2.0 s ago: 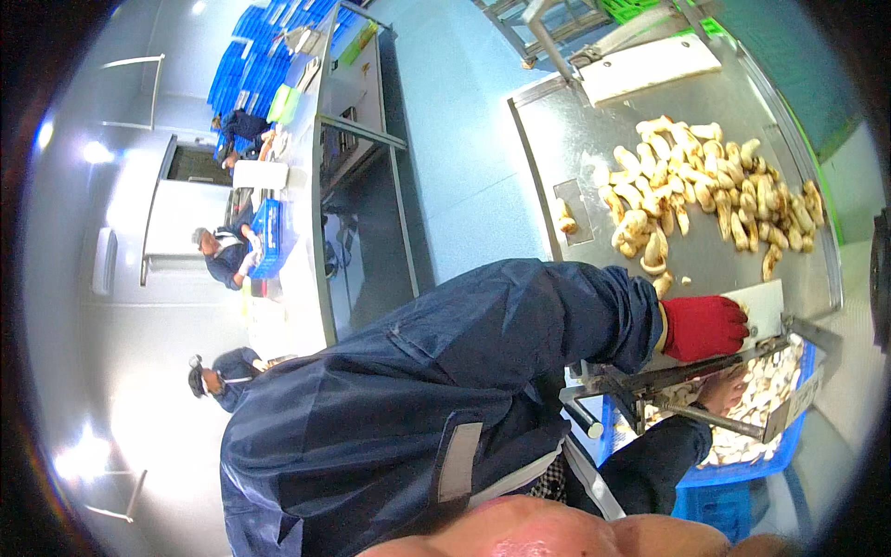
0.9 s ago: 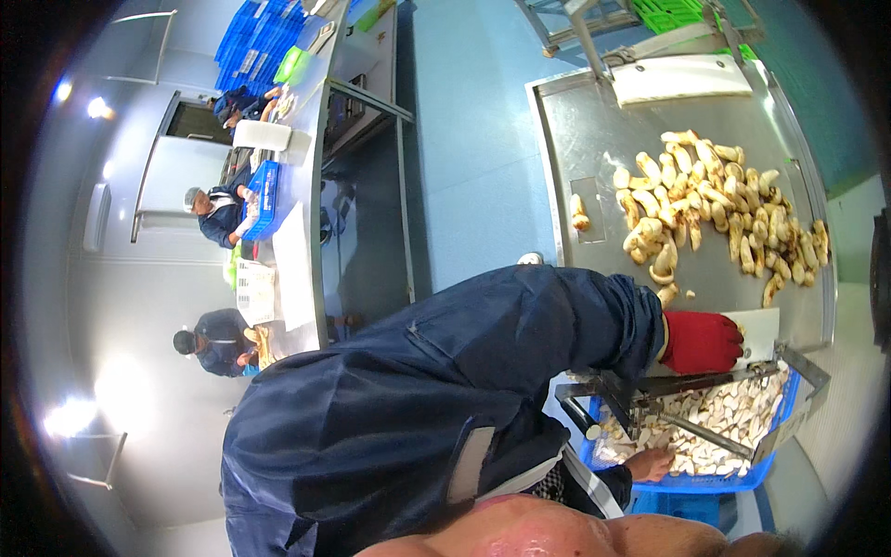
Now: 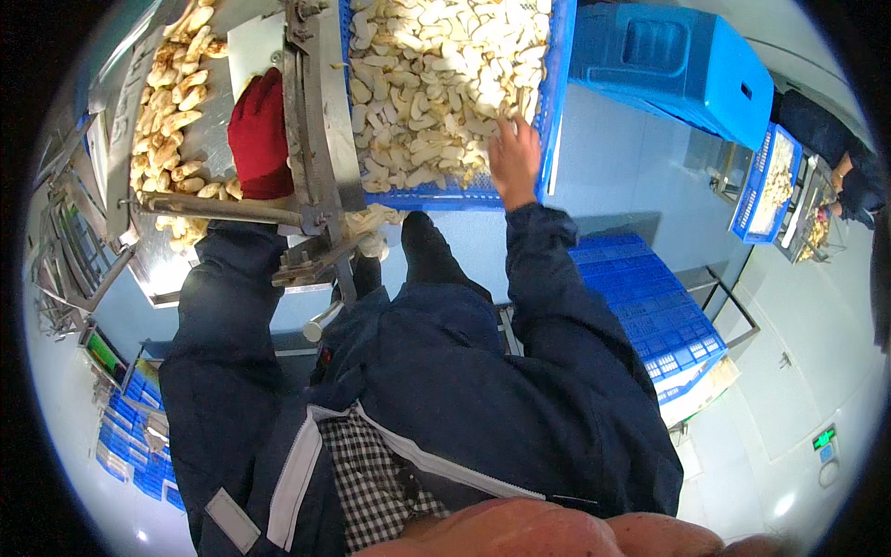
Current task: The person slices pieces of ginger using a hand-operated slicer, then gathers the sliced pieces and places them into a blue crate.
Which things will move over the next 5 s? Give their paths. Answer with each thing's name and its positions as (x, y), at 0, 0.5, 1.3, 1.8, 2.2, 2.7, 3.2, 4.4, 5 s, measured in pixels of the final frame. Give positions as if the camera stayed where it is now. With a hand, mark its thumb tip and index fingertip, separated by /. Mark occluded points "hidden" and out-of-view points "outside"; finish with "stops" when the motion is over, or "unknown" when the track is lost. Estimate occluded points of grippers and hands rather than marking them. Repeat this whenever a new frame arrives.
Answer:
translucent mesh sheet: hidden hidden hidden hidden hidden hidden hidden (661, 386) (654, 357)
left hand: (275, 102)/(280, 75) (270, 99)/(276, 70) (269, 99)/(275, 70) (277, 101)/(282, 73) (278, 104)/(283, 76) (281, 108)/(285, 81) (276, 104)/(280, 79) (394, 207)/(404, 188) (456, 203)/(463, 183)
right hand: (490, 138)/(493, 116) (481, 182)/(478, 160) (477, 153)/(481, 128) (451, 64)/(460, 37) (460, 22)/(481, 2) (433, 36)/(440, 8) (454, 60)/(470, 33) (609, 414)/(609, 410) (615, 392)/(606, 393)

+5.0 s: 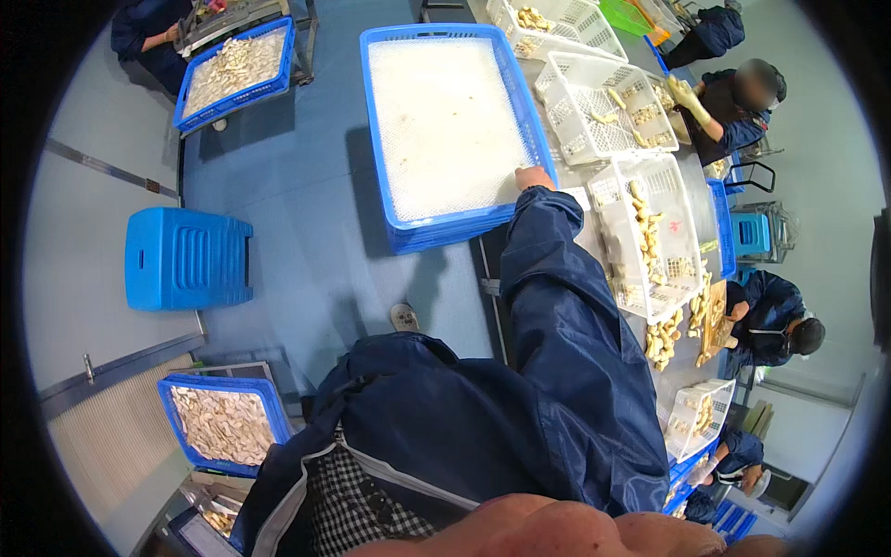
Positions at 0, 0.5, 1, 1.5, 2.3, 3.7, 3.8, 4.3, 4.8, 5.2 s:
translucent mesh sheet: (445, 128) (439, 128) (469, 117) (438, 176) (241, 267) (221, 429) (223, 430) (226, 432) (232, 434) (234, 429)
left hand: (288, 425)/(279, 419) (276, 407)/(267, 400) (258, 347)/(250, 333) (319, 272)/(325, 265) (277, 369)/(260, 357) (290, 465)/(274, 463) (294, 462)/(276, 460) (286, 437)/(268, 434) (296, 426)/(283, 427) (327, 500)/(313, 487)
right hand: (520, 169)/(537, 174) (518, 161)/(533, 172) (516, 131)/(516, 101) (517, 230)/(520, 204) (361, 261)/(346, 239) (246, 365)/(238, 354) (247, 370)/(239, 358) (260, 378)/(246, 371) (252, 400)/(233, 392) (237, 408)/(220, 399)

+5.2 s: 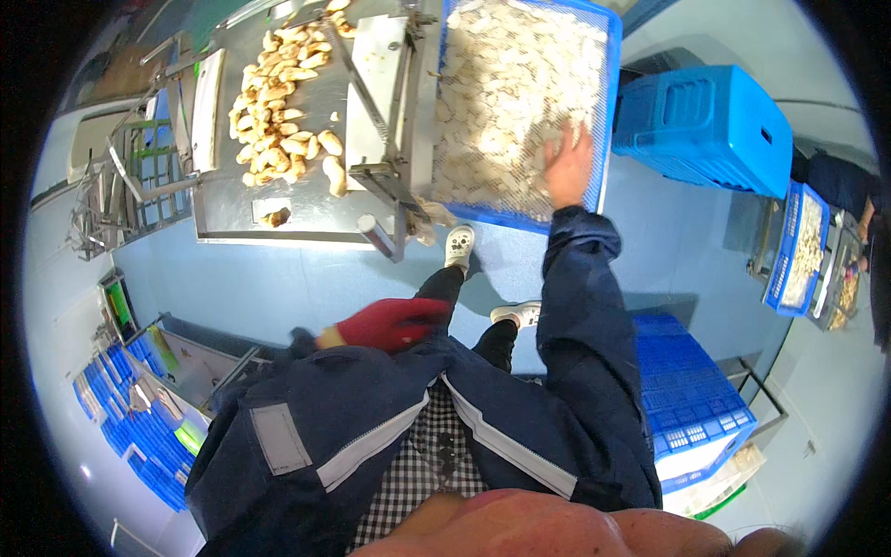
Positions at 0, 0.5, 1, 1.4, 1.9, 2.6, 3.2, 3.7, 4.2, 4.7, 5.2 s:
translucent mesh sheet: (518, 111) (524, 105) (531, 111) (523, 105) (534, 99) stops
metal slicer lever with handle: (379, 188) (379, 188) (379, 188) (379, 188) (379, 188) (393, 189) (385, 185) (375, 185) (408, 188) (386, 185) (402, 183)
stubby ginger piece with brown end: (274, 217) (274, 217) hidden hidden hidden (286, 155) (387, 81) (408, 85) (421, 89) (405, 92) (416, 89)
left hand: (424, 325)/(443, 300) (275, 166)/(249, 152) (286, 136)/(259, 126) (314, 112)/(291, 99) (336, 202)/(303, 181) (314, 158)/(311, 139) (428, 95)/(419, 82) (434, 101)/(432, 81) (440, 104)/(446, 83) (429, 104)/(439, 88) (438, 107)/(445, 84)
right hand: (555, 144)/(578, 123) (570, 131)/(587, 111) (549, 188)/(569, 164) (551, 206)/(567, 181) (550, 284)/(551, 272) (405, 229)/(413, 218) (413, 204)/(407, 227) (397, 201)/(397, 220) (414, 210)/(417, 225) (404, 202)/(407, 225) (413, 201)/(415, 220)

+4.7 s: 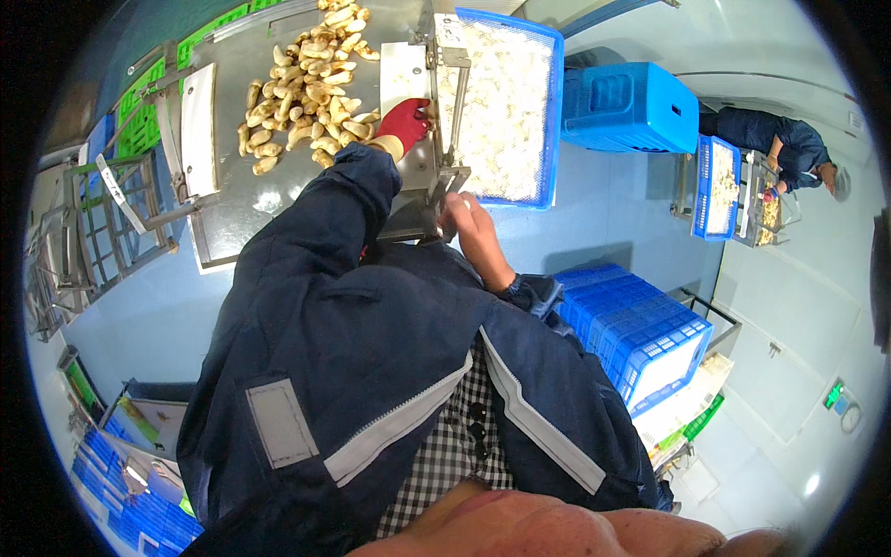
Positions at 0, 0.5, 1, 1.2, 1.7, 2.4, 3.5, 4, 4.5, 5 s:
pale ginger piece: hidden hidden hidden hidden hidden (368, 107) (429, 113) stops
left hand: (428, 118)/(432, 104) (436, 121)/(437, 101) (433, 116)/(434, 99) (434, 116)/(435, 104) (374, 110)/(368, 98) (363, 95)/(365, 83) (427, 122)/(428, 107) stops

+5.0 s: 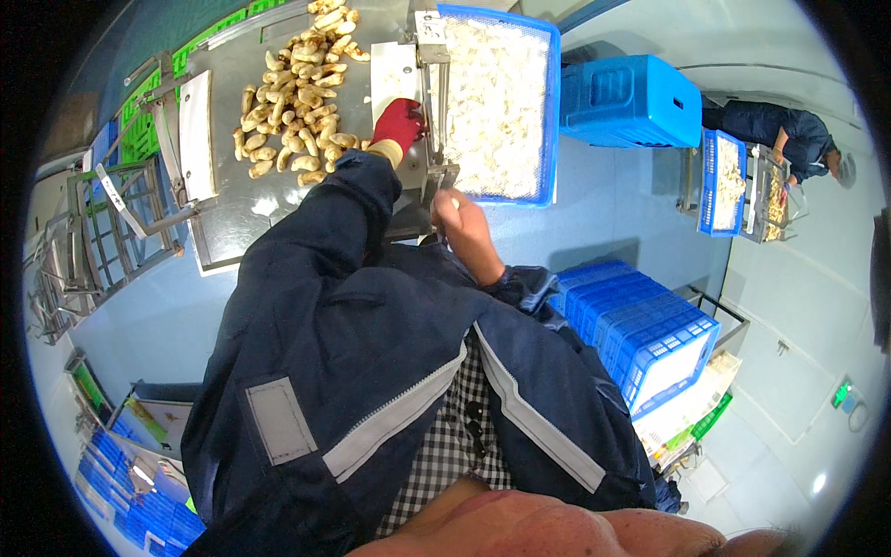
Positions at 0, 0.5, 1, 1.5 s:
curved pale ginger piece: hidden hidden (364, 126) (403, 98)
left hand: (419, 119)/(419, 107) (432, 124)/(435, 108) (372, 131)/(368, 125) (404, 103)/(400, 89)

